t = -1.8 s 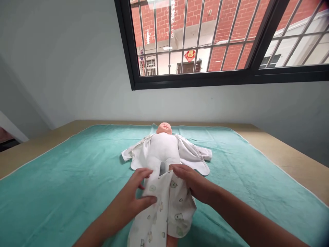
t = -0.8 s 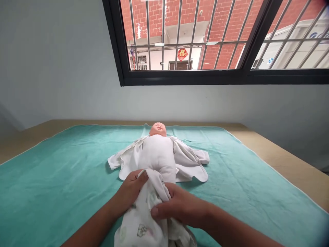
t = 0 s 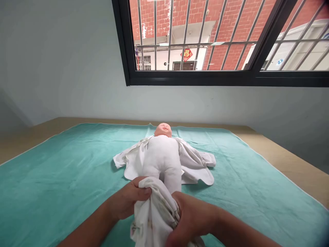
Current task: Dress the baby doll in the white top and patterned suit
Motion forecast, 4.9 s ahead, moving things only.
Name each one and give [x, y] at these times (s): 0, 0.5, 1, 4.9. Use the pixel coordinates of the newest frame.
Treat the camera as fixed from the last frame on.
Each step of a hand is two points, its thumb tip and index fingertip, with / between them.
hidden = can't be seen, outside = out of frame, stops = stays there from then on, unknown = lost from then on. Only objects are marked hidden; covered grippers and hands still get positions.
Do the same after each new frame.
white patterned baby pants: [155, 214] [157, 218] [166, 219] outside
left hand: [152, 187]/[162, 193] [151, 202]/[161, 196] [161, 214]/[168, 199] [126, 243]/[138, 225]
right hand: outside/[160, 227] [168, 244]/[156, 221] [166, 201]/[154, 191] outside/[130, 233]

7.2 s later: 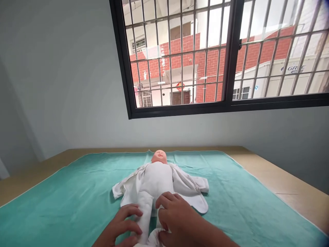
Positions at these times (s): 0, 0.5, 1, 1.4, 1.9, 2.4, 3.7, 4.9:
white patterned baby pants: [152, 240] [150, 227] [148, 218] [155, 221] [153, 221] [155, 207] [152, 202] [155, 209]
right hand: [160, 243]/[163, 233] [159, 211]/[159, 205] [162, 216]/[157, 214] [170, 198]/[166, 192] [169, 193]/[163, 184] [167, 174]/[171, 181] [168, 183]/[172, 186] [168, 183]/[170, 184]

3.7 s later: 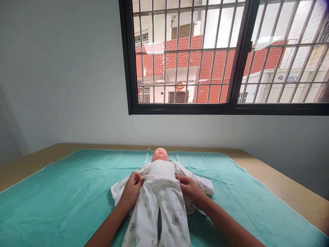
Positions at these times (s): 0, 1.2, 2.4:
white patterned baby pants: [158, 208] [162, 215] [164, 207]
left hand: [145, 175]/[140, 181] [152, 183]/[148, 188] [149, 167]/[151, 167]
right hand: [175, 186]/[179, 189] [176, 187]/[178, 188] [175, 168]/[172, 168]

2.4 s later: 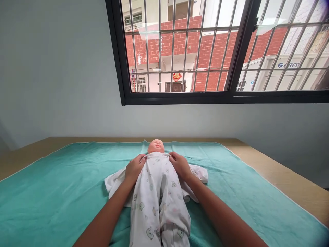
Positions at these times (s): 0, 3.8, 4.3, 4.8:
white patterned baby pants: [159, 196] hidden [159, 211] [158, 187]

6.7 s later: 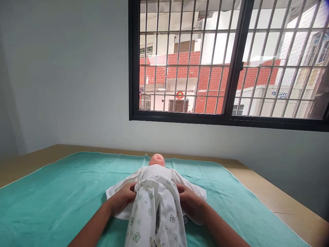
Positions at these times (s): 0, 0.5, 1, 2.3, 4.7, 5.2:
right hand: [173, 202]/[169, 195] [177, 199]/[178, 192] [174, 194]/[177, 190] [168, 171]/[171, 175] [168, 217]/[159, 204] [164, 220]/[157, 216]

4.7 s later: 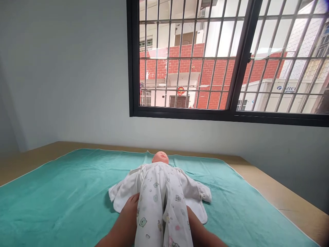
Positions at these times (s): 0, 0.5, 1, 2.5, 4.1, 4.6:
white patterned baby pants: [162, 202] [160, 215] stops
white baby top: [188, 187] [188, 187] [184, 188] [186, 193] [197, 197] [202, 198]
left hand: [150, 209]/[152, 198] [131, 211]/[129, 222] [124, 195]/[123, 187] [118, 187]/[122, 187] [161, 170]/[159, 169] [162, 171]/[162, 167]
right hand: [172, 215]/[162, 202] [168, 219]/[160, 215] [175, 221]/[184, 228] [194, 189]/[201, 200] [196, 189]/[193, 189] [199, 182]/[197, 189]

